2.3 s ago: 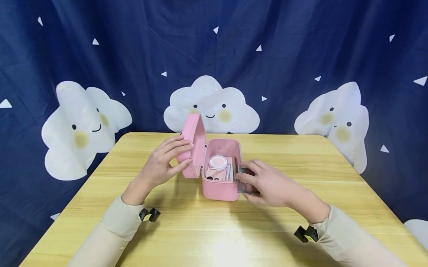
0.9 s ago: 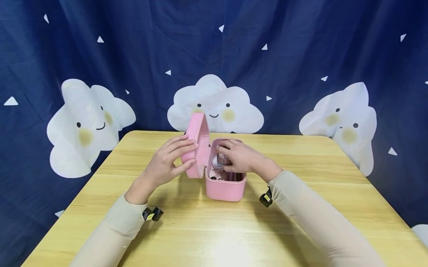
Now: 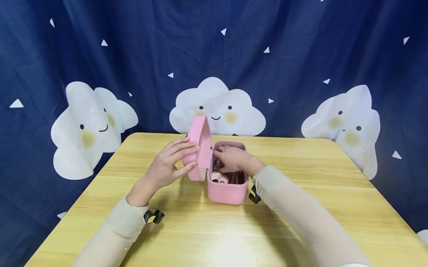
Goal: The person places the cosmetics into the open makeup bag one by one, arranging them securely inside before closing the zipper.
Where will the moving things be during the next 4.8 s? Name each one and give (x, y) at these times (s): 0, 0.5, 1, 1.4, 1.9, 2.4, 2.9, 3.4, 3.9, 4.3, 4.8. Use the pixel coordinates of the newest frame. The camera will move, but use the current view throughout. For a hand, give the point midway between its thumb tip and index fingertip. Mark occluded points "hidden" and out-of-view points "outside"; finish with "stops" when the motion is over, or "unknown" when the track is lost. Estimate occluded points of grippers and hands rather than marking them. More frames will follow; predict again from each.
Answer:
round white-pink compact: hidden hidden hidden hidden hidden (302, 204) (302, 204) (302, 204) (301, 203) (301, 202) (295, 196)
right hand: (216, 165) (219, 168) (216, 168) (217, 164) (228, 157) (246, 159) (265, 173) (288, 195) (293, 204) (293, 204) (289, 197)

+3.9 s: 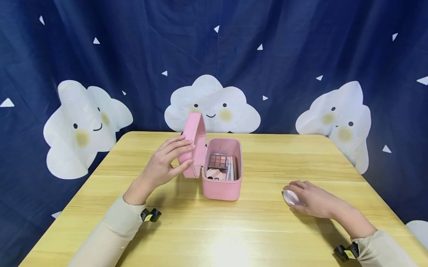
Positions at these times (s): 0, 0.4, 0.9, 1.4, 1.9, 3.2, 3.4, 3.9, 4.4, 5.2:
round white-pink compact: (294, 198) (294, 197) (288, 192) (276, 180) (259, 169) (219, 155) (217, 155) (215, 157) (221, 158) (221, 158)
right hand: (287, 199) (286, 199) (282, 192) (269, 182) (253, 172) (214, 155) (213, 157) (211, 159) (221, 153) (239, 151)

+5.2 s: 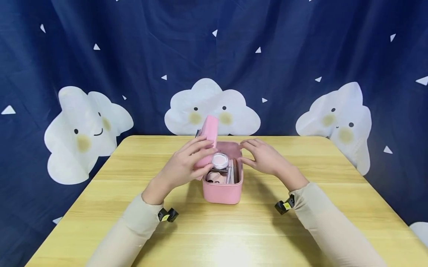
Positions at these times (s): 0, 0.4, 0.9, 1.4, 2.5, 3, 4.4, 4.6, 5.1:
left hand: (213, 159) (222, 163) (236, 171) (239, 176) (202, 163) (198, 171) (193, 178) (191, 179) (187, 181)
right hand: (238, 154) (241, 156) (243, 155) (239, 160) (232, 171) (229, 175) (223, 174) (220, 173) (213, 169)

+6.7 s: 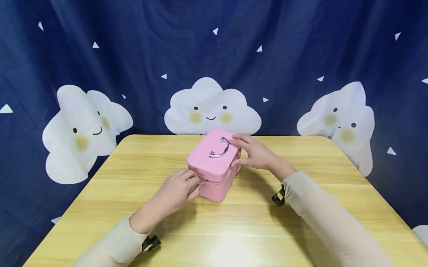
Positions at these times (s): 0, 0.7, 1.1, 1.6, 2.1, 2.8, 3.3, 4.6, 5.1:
pink makeup case with metal handle: (215, 165) (221, 165) (223, 167) (224, 167) (224, 167) (224, 167) (224, 167) (217, 167) (218, 167)
left hand: (198, 186) (190, 177) (186, 174) (189, 173) (189, 172) (188, 175) (191, 178) (207, 182) (219, 184)
right hand: (230, 153) (238, 161) (239, 167) (241, 163) (241, 164) (238, 164) (237, 164) (229, 167) (232, 163)

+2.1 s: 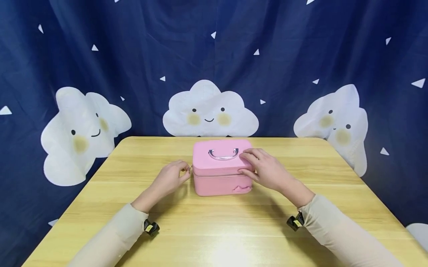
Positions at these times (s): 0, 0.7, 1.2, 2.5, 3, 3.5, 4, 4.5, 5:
left hand: (188, 173) (187, 176) (190, 179) (206, 183) (218, 184) (216, 183) (212, 184) (204, 183) (196, 178)
right hand: (239, 164) (236, 164) (235, 164) (227, 167) (230, 164) (239, 158) (240, 166) (243, 172) (233, 181)

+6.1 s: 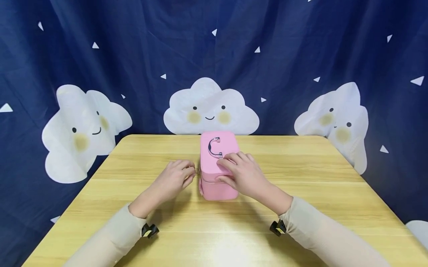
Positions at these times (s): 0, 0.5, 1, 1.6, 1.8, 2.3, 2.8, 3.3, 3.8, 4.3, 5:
left hand: (194, 175) (195, 182) (201, 185) (210, 189) (206, 191) (208, 189) (202, 188) (197, 183) (193, 175) (189, 174) (188, 171)
right hand: (216, 172) (217, 169) (214, 168) (213, 168) (218, 168) (228, 169) (224, 172) (222, 173) (214, 172) (215, 169) (234, 161)

